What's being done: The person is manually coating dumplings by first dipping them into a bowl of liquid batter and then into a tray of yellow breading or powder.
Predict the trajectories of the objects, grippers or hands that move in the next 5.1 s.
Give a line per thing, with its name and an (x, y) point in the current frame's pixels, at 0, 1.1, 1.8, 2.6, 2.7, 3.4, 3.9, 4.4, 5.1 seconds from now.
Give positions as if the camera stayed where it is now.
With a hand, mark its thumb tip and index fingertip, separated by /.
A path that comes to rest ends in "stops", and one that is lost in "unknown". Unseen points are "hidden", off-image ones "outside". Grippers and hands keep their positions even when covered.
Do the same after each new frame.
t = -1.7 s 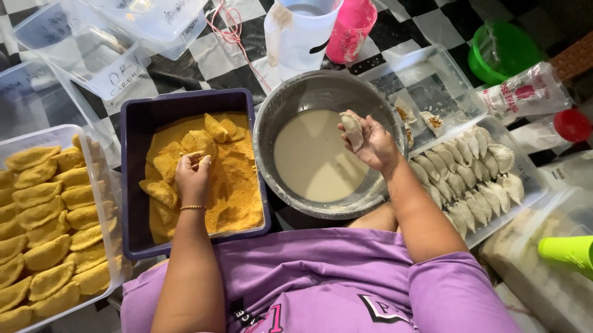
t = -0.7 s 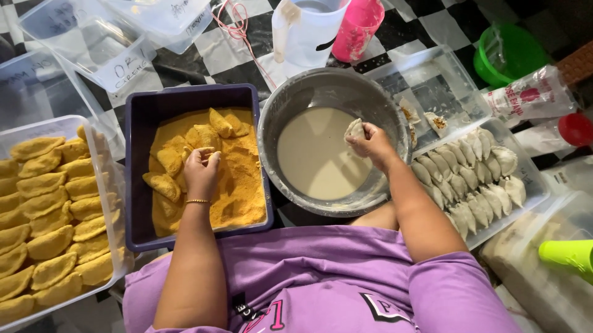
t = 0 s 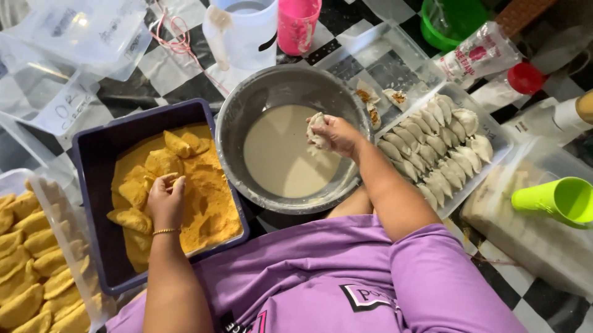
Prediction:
half-moon dumpling: (317, 131) (298, 140) (209, 199) (209, 207) (209, 207) (209, 207) (215, 207) (203, 210) (203, 210)
left hand: (185, 179)/(177, 178) (203, 207)/(186, 213) (185, 197)/(193, 215) (188, 197)/(184, 212) (183, 194)/(188, 203) (189, 204)/(184, 218) (222, 219)/(212, 213) (182, 204)/(184, 213) (191, 206)/(191, 210)
right hand: (311, 128)/(308, 120) (298, 156)/(297, 142) (211, 184)/(201, 180) (309, 161)/(307, 155) (308, 164)/(306, 156) (308, 168)/(305, 160) stops

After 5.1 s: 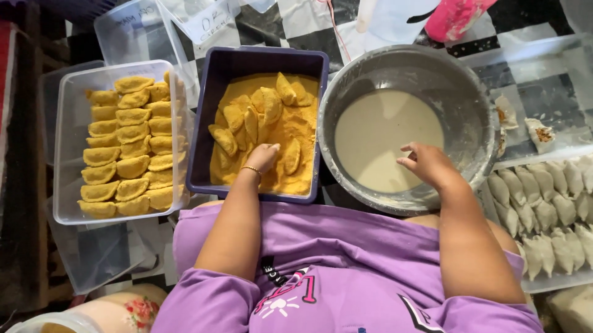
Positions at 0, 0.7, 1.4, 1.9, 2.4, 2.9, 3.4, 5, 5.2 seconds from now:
half-moon dumpling: (292, 155) (293, 151) (288, 134) (293, 133) (295, 132) (264, 128) (278, 141) (298, 124) (298, 124)
half-moon dumpling: hidden hidden hidden hidden hidden hidden hidden outside (583, 135)
left hand: (279, 146)/(277, 150) (301, 153)/(293, 147) (284, 131)/(282, 126) (289, 129)/(287, 126) (294, 128)/(290, 127) (281, 132)/(262, 125) (277, 136)/(267, 137) (254, 154)/(249, 140) (280, 145)/(272, 136)
right hand: (404, 163)/(405, 151) (405, 160)/(406, 147) (408, 163)/(412, 156) (363, 158)/(348, 135) (327, 161)/(303, 144) (374, 143)/(362, 118) (415, 135)/(412, 107) outside outside

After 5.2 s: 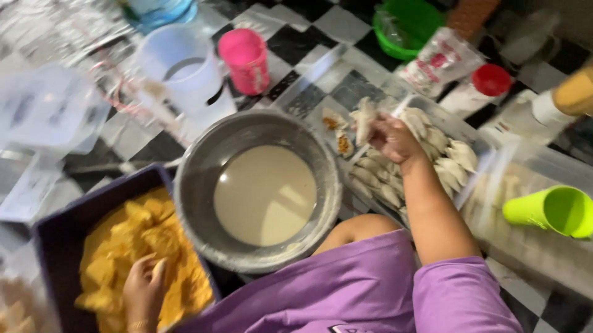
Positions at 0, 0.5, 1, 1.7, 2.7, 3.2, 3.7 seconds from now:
half-moon dumpling: (364, 120) (267, 181) (228, 194) (235, 194) (183, 231) (187, 274) (181, 284)
left hand: (166, 264)/(154, 260) (178, 255)/(169, 253) (182, 256)/(175, 253) (185, 257)/(178, 254) (208, 261)/(201, 264) (212, 272)/(205, 268) (154, 272)/(160, 291)
right hand: (369, 120)/(369, 116) (276, 188)/(276, 174) (237, 184)/(236, 183) (243, 177)/(247, 173) (225, 222)/(214, 205) (205, 251)/(199, 244) (428, 179)/(431, 175)

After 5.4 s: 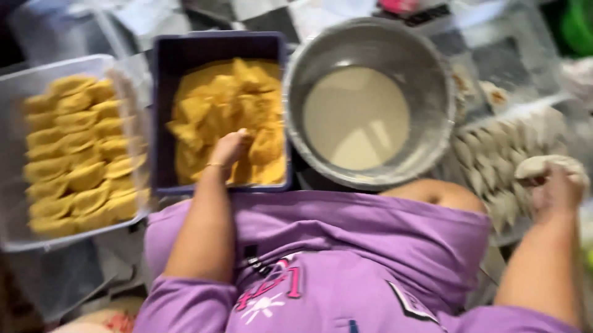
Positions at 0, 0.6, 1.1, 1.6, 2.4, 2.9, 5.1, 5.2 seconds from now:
half-moon dumpling: (264, 145) (214, 119) (165, 95) stops
half-moon dumpling: (549, 168) (351, 106) (351, 98) (348, 97) (357, 83) (355, 106) (227, 145) (234, 149)
left hand: (250, 132)/(249, 138) (229, 123)/(214, 125) (197, 102)/(175, 101) (202, 103)/(189, 101) (213, 108)/(204, 107) (248, 147)/(231, 144) (235, 159)/(219, 148) (237, 149)/(222, 150)
right hand: (543, 147)/(562, 157) (350, 110)/(355, 102) (351, 83)/(343, 82) (343, 86)/(336, 93) (360, 59)/(353, 51) (344, 121)/(342, 99) unknown

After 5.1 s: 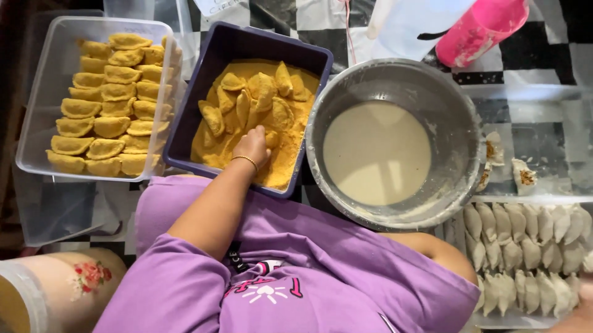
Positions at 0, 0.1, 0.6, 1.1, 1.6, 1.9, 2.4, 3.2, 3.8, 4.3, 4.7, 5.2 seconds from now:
half-moon dumpling: (268, 140) (273, 145) (260, 152) (242, 110) (216, 95) (218, 92) (215, 104) stops
half-moon dumpling: hidden (582, 228) (410, 124) (377, 150) (380, 135) (384, 135) (423, 161) (294, 145) (258, 148) (258, 148) (241, 144) (253, 155)
left hand: (272, 154)/(261, 140) (278, 146)/(264, 143) (276, 157)/(270, 147) (255, 111)/(244, 108) (230, 91)/(207, 82) (235, 89)/(219, 80) (284, 147)/(277, 137) (293, 137)/(286, 147) (240, 128)/(230, 148) (251, 129)/(254, 127) (255, 156)/(240, 140) (268, 154)/(258, 152)

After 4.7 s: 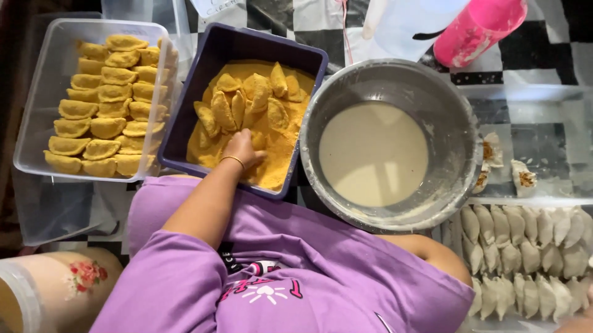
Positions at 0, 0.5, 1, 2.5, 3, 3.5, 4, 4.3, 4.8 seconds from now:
half-moon dumpling: (250, 146) (262, 157) (244, 98) (242, 78) stops
half-moon dumpling: hidden (439, 125) (380, 153) (411, 121) (301, 140) (286, 150) (283, 150) (286, 150) (285, 146)
left hand: (264, 158)/(249, 142) (277, 157)/(267, 154) (260, 109)/(244, 99) (293, 152)/(292, 147) (288, 153)/(279, 147) (290, 164)/(283, 156) (273, 126)/(266, 133) (282, 170)/(282, 155) (286, 137)/(283, 134)

